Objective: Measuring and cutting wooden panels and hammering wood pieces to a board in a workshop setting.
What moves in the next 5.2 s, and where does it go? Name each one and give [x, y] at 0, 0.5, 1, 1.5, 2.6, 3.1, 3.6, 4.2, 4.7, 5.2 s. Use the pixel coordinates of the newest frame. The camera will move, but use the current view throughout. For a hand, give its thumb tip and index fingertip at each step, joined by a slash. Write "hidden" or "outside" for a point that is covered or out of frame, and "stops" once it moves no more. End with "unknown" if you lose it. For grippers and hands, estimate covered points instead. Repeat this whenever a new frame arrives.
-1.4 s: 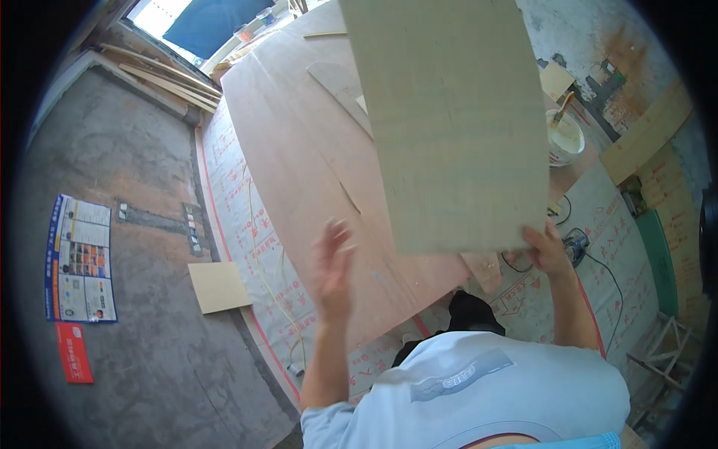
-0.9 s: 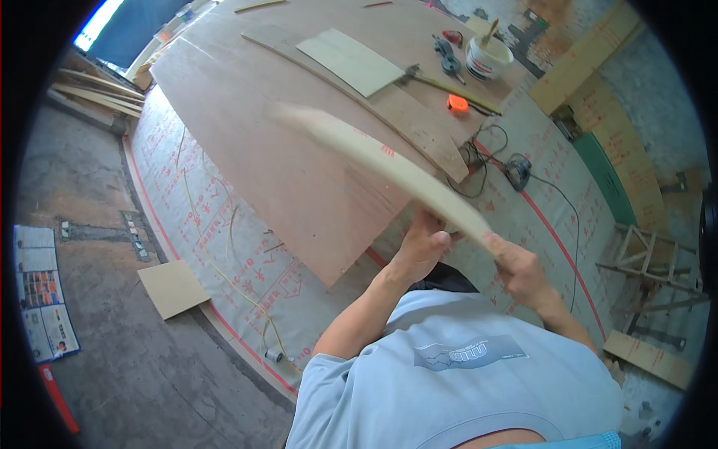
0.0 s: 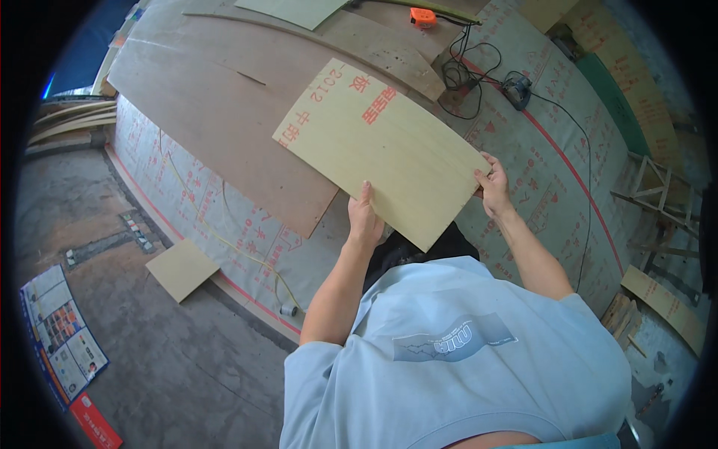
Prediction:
plywood panel with red print: [381, 152] [379, 141] [370, 131] [347, 116] [324, 107] [292, 91] [252, 71] [235, 47] [206, 35] [204, 10]
narrow plywood strip: hidden hidden hidden hidden hidden hidden hidden [219, 76] [186, 103] [194, 188]
left hand: [367, 184]/[367, 175] [361, 180]/[323, 170] [355, 164]/[313, 161] [332, 145]/[293, 147] [379, 192]/[333, 171] [342, 163]/[301, 141] [292, 128]/[256, 110] [257, 110]/[233, 92] [216, 126]/[192, 128] [232, 207]/[214, 218]
right hand: [474, 169]/[479, 153] [465, 154]/[473, 151] [439, 156]/[443, 153] [417, 139]/[420, 136] [421, 139]/[380, 107] [384, 104]/[344, 81] [334, 71]/[295, 55] [296, 50]/[262, 41] [229, 49]/[227, 31] [226, 20]/[227, 13]

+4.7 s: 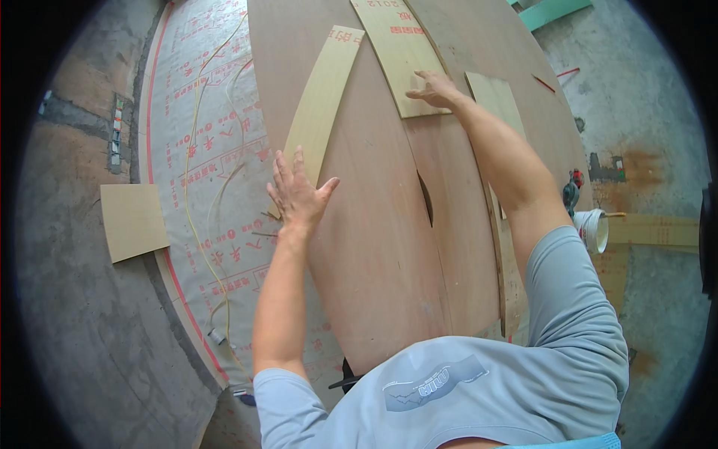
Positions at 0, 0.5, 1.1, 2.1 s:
plywood panel with red print: [402, 51] [435, 27] [517, 87] [508, 215]
narrow plywood strip: [317, 110] [233, 211] hidden hidden
plain pale plywood panel: [497, 109] [497, 109] [497, 109] [498, 183]
left hand: [326, 182]/[296, 150] [269, 277]/[238, 272] [268, 269]/[238, 270] [458, 351]/[447, 336]
right hand: [405, 99]/[417, 72] [437, 67]/[441, 58] [545, 160]/[540, 136] [515, 245]/[501, 239]

